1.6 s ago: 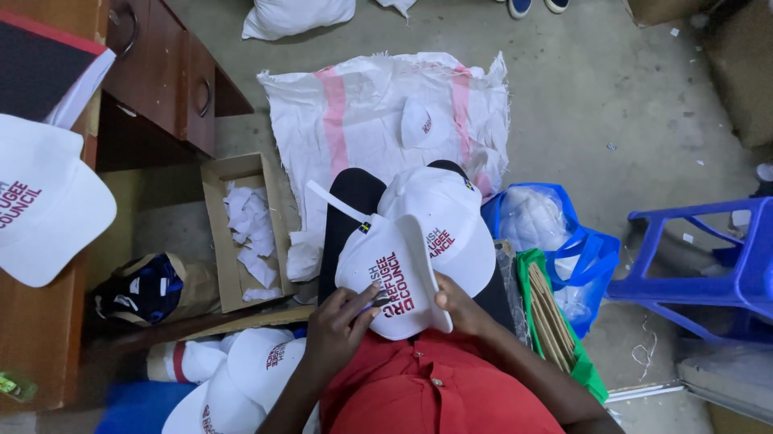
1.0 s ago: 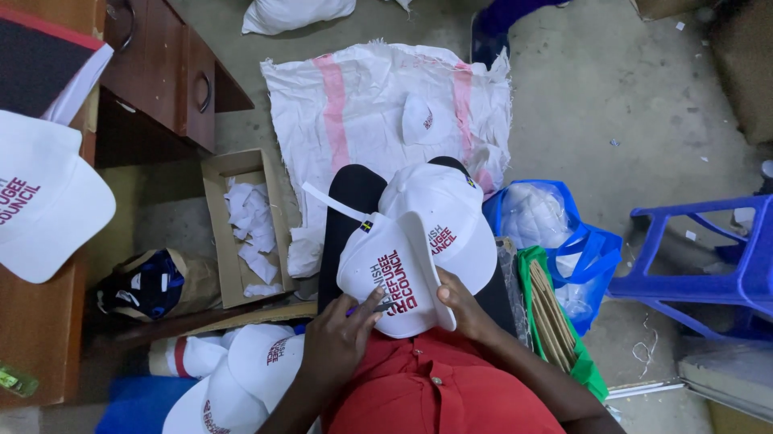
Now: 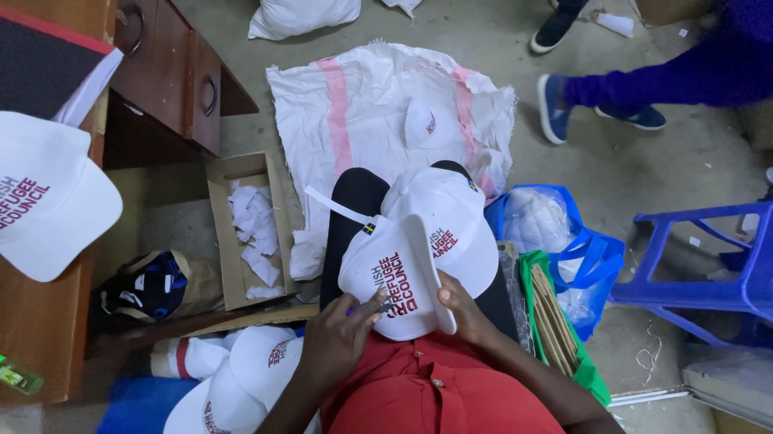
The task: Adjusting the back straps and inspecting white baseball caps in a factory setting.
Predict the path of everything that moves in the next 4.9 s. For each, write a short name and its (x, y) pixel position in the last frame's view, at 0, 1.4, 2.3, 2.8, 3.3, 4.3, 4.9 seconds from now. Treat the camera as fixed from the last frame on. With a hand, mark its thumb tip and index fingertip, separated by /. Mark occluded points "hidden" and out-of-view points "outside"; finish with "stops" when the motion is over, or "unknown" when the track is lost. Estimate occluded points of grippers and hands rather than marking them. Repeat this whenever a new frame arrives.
left hand: (371, 317)/(382, 292) (371, 317)/(381, 292) (372, 316)/(379, 291) (365, 314)/(369, 288) (365, 314)/(370, 290) (363, 310)/(370, 285) (387, 316)/(387, 289)
right hand: (441, 296)/(409, 273) (442, 294)/(411, 269) (439, 294)/(410, 269) (449, 299)/(423, 265) (449, 304)/(420, 261) (450, 299)/(427, 259) (443, 298)/(413, 261)

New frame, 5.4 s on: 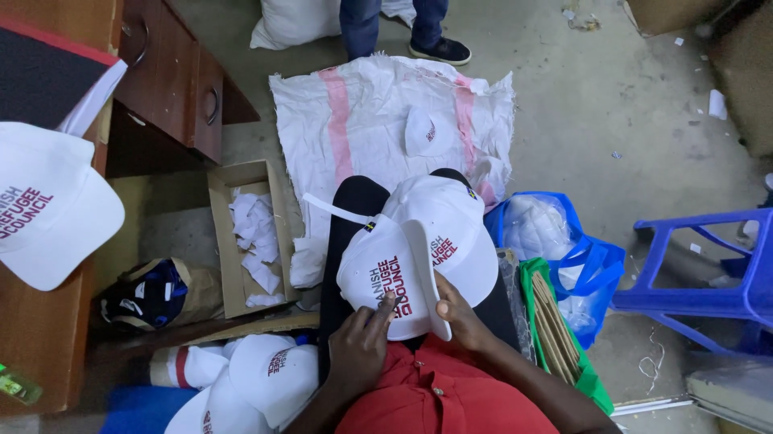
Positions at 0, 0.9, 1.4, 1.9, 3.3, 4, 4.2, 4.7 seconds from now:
white baseball cap with red logo: (389, 280) (374, 242) (386, 263) (381, 264) (381, 267) (381, 271) (353, 294) (349, 285)
purple thread snips: (386, 310) (393, 340) (393, 301) (399, 303) (368, 307) (116, 328) (31, 335) (31, 335)
left hand: (386, 320)/(390, 293) (393, 332)/(396, 292) (391, 309)/(394, 276) (387, 311)/(396, 278) (371, 302)/(362, 274) (45, 290)/(14, 281) (260, 265)/(267, 245) (368, 313)/(384, 298)
right hand: (438, 308)/(416, 264) (443, 280)/(419, 257) (447, 260)/(427, 276) (435, 270)/(418, 290) (426, 281)/(411, 293) (415, 292)/(415, 263) (379, 328)/(372, 302) (420, 369)/(397, 353)

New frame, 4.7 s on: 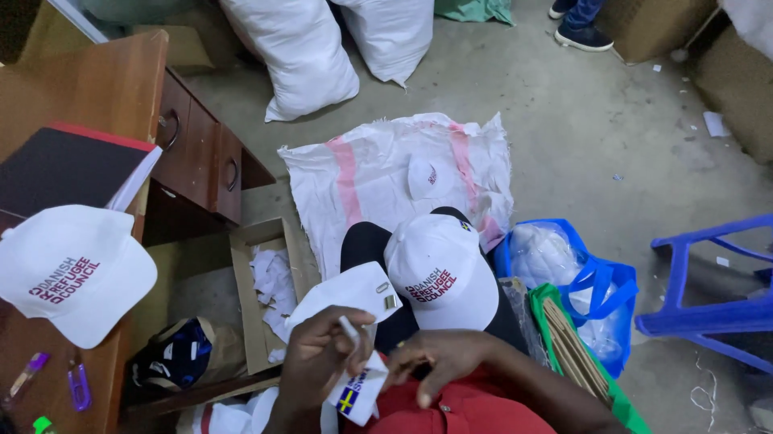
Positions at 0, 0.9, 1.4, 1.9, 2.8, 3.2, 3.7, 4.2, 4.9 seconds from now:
white baseball cap with red logo: (344, 319) (370, 256) (380, 251) (376, 249) (379, 237) (371, 243) (376, 246) (372, 250) (380, 249)
left hand: (360, 342)/(375, 327) (398, 322)/(384, 298) (409, 314)/(395, 298) (408, 321)/(397, 300) (355, 336)/(352, 315) (371, 319)/(383, 291) (389, 300)/(385, 305) (392, 302)/(391, 304) (389, 313)/(389, 302)
right hand: (421, 398)/(400, 385) (406, 293)/(399, 286) (418, 296)/(410, 282) (406, 302)/(400, 294) (415, 280)/(414, 283) (411, 282)/(411, 274) (411, 282)/(409, 275) (406, 292)/(403, 277) (413, 289)/(412, 278)

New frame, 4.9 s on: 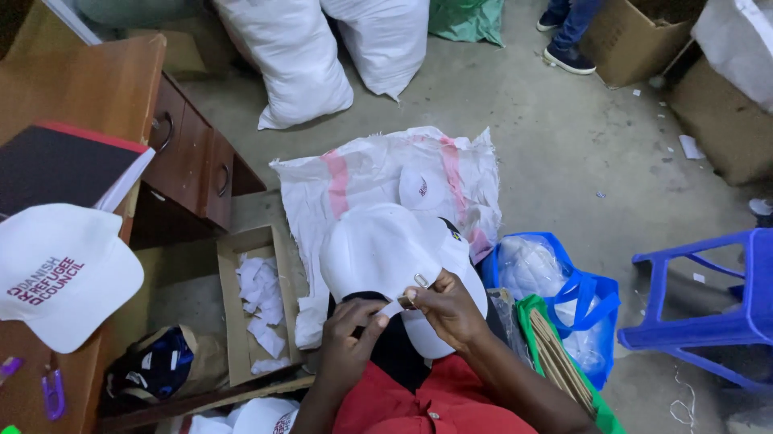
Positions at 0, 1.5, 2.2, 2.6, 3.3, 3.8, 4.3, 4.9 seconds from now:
white baseball cap with red logo: (378, 253) (357, 269) (355, 263) (400, 258) (407, 264) (415, 266) (414, 256) (416, 263)
left hand: (385, 317)/(386, 306) (393, 317)/(396, 309) (374, 324)/(364, 332) (383, 320)/(374, 297) (398, 314)/(389, 315) (388, 305)/(375, 315) (402, 298)/(391, 309) (397, 299)/(381, 284)
right hand: (410, 294)/(409, 283) (387, 316)/(380, 300) (394, 313)/(383, 269) (413, 316)/(414, 292) (408, 307)/(426, 305) (404, 317)/(407, 307) (406, 316)/(411, 303) (411, 306)/(424, 292)

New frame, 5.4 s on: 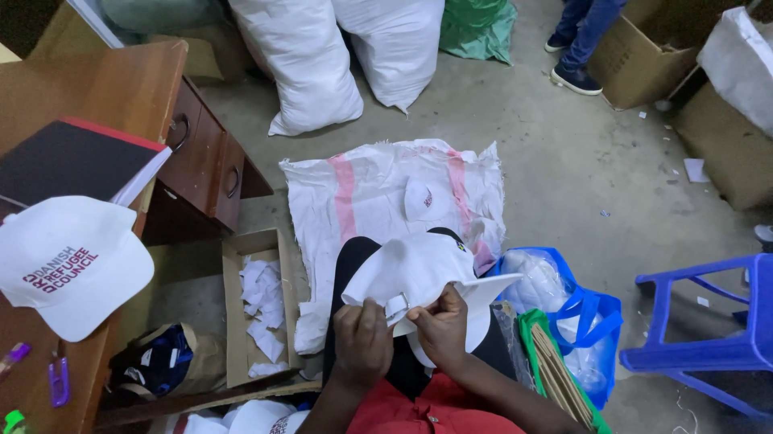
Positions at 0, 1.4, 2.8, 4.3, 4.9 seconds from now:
white baseball cap with red logo: (412, 277) (386, 291) (269, 429) stops
white baseball cap with red logo: (473, 321) (473, 321) (429, 290) (416, 289) (384, 313)
left hand: (386, 315)/(383, 307) (301, 280)/(308, 284) (294, 373)/(295, 370) (415, 348)/(413, 318) (115, 363)/(98, 351)
right hand: (409, 311)/(418, 297) (453, 285)/(436, 260) (471, 304)/(487, 316) (435, 314)/(430, 306) (452, 291)/(442, 288)

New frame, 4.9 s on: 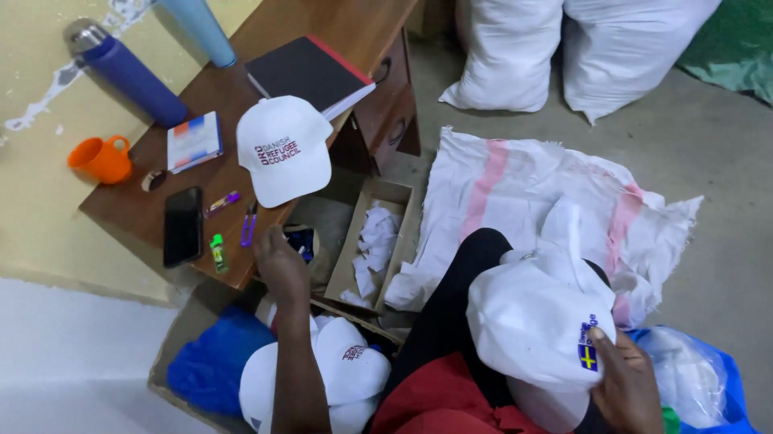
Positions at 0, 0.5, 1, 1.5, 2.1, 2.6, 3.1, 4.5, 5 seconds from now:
purple thread snips: (249, 225) (284, 232) (520, 347) (510, 358) (518, 355) (501, 343) (505, 349) (512, 354) (527, 345)
white baseball cap with red logo: (537, 323) (516, 335) (513, 320) (508, 323) (503, 325) (501, 332) (503, 331) (500, 334) (526, 297)
left hand: (287, 243)/(281, 229) (289, 250)/(287, 235) (514, 366)/(528, 338) (512, 372)/(531, 348) (507, 370)/(524, 338) (496, 356)/(511, 331) (501, 364)/(515, 336) (501, 363)/(515, 338) (528, 360)/(522, 326)
right hand: (593, 337)/(580, 329) (575, 351)/(553, 338) (565, 351)/(547, 342) (560, 354)/(540, 345) (556, 356)/(536, 348) (554, 360)/(535, 354) (551, 363)/(534, 360) (552, 366)/(531, 350) (568, 346)/(568, 325)

